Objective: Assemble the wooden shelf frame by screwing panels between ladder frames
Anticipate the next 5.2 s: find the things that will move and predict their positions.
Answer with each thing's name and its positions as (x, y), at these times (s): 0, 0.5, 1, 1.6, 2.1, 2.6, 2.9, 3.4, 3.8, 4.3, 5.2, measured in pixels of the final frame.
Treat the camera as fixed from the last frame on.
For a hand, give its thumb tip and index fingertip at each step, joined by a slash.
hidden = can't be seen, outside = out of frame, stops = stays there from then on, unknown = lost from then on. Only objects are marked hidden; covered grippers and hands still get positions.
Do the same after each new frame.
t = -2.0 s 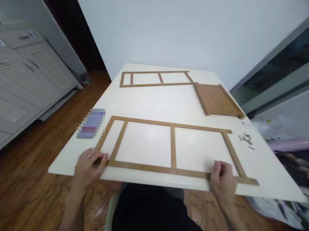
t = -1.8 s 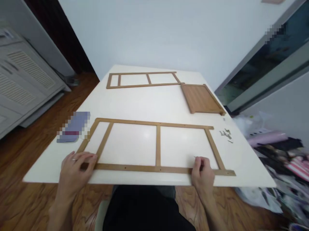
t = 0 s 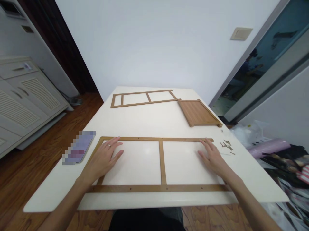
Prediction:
wooden ladder frame: (162, 163) (162, 162) (162, 162) (162, 162) (162, 162) (162, 162) (162, 162) (161, 158) (164, 163) (167, 158) (166, 156)
wooden shelf panel: (198, 112) (199, 111) (201, 111) (186, 98) (167, 113) (169, 124) (176, 117) (173, 98) (181, 95) (174, 100) (165, 116)
left hand: (121, 150)/(121, 144) (125, 145)/(124, 135) (125, 145)/(125, 135) (126, 144)/(125, 135) (117, 125)/(134, 121) (140, 130)/(143, 130) (148, 133)/(153, 128) (153, 189)/(149, 184) (157, 181)/(155, 171) (158, 157)/(148, 152) (159, 151)/(154, 149)
right hand: (200, 149)/(200, 141) (189, 122)/(192, 117) (183, 117)/(186, 114) (195, 113)/(191, 111) (190, 121)/(187, 118) (208, 119)/(189, 123) (197, 117)/(191, 112) (184, 104)/(181, 98) (188, 94)/(187, 91) (183, 98)/(179, 96) (161, 112)/(165, 109)

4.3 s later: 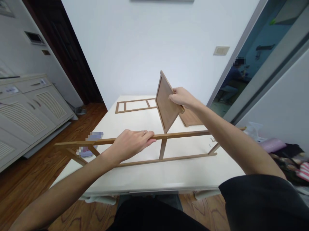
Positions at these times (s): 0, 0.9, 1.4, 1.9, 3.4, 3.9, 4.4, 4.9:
wooden shelf panel: (167, 103) (162, 116) (161, 118) (161, 118) (164, 120) (164, 120) (163, 117) (159, 116)
left hand: (154, 140)/(147, 140) (155, 137)/(151, 138) (155, 137)/(151, 137) (164, 136)/(162, 128) (161, 125)/(165, 127) (157, 126)/(164, 128) (160, 126)/(166, 128) (156, 123)/(166, 128)
right hand: (172, 100)/(169, 99) (157, 112)/(160, 111) (159, 115)/(160, 108) (159, 114)/(158, 103) (163, 101)/(166, 97) (229, 132)/(231, 132) (219, 144)/(221, 143) (238, 138)/(239, 135)

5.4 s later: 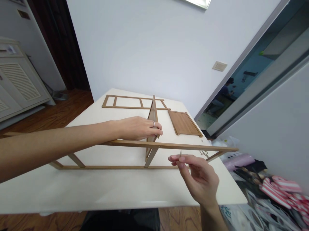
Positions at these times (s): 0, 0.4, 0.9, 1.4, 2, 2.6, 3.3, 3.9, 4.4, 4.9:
small metal screw: (181, 155) (165, 149) (160, 150) (159, 146) stops
left hand: (149, 131)/(158, 136) (150, 132)/(158, 136) (150, 133)/(157, 136) (149, 133)/(158, 136) (150, 134)/(158, 137) (154, 135)/(160, 141) (152, 135)/(159, 141) stops
right hand: (179, 163)/(176, 159) (166, 155)/(166, 151) (165, 157)/(161, 155) (163, 150)/(161, 147) (161, 147)/(163, 145) stops

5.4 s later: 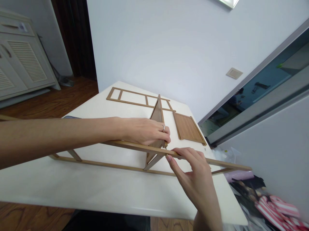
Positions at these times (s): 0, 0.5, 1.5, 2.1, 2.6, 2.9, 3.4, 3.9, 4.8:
left hand: (158, 138)/(164, 146) (158, 137)/(164, 145) (160, 137)/(166, 147) (160, 146)/(167, 143) (158, 153)/(164, 144) (160, 154)/(164, 147) (160, 153)/(168, 145) (160, 152)/(168, 142) (162, 139)/(168, 143)

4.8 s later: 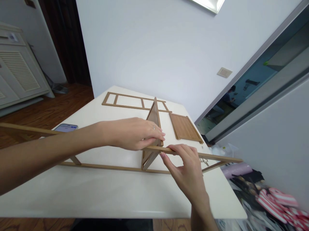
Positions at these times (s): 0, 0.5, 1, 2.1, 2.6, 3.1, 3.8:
left hand: (156, 139)/(163, 143) (156, 144)/(162, 147) (159, 144)/(163, 146) (156, 132)/(160, 142) (150, 131)/(151, 139) (156, 131)/(154, 140) (157, 132)/(155, 141)

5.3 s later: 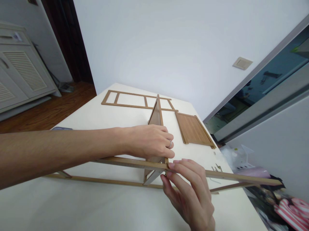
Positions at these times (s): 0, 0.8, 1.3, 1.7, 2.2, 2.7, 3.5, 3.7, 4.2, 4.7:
wooden ladder frame: (153, 176) (154, 178) (155, 181) (156, 184) (153, 187) (153, 189) (150, 185) (150, 185) (152, 186) (156, 190)
wooden shelf panel: (156, 130) (159, 132) (162, 134) (161, 143) (162, 139) (159, 144) (155, 144) (155, 144) (159, 143) (164, 146)
left hand: (164, 149)/(159, 157) (167, 152)/(161, 159) (164, 148)/(167, 156) (157, 142)/(169, 150) (157, 173)/(171, 156) (153, 166)/(172, 158) (157, 151)/(157, 156) (158, 150)/(157, 156) (157, 147)/(163, 158) (160, 177)/(174, 157)
right hand: (167, 173)/(166, 176) (173, 175)/(168, 170) (177, 177)/(166, 163) (176, 176)/(167, 164) (175, 175)/(165, 163) (172, 177)/(161, 168) (172, 176)/(162, 167) (172, 175)/(164, 166) (174, 177)/(164, 169) (175, 176)/(169, 170)

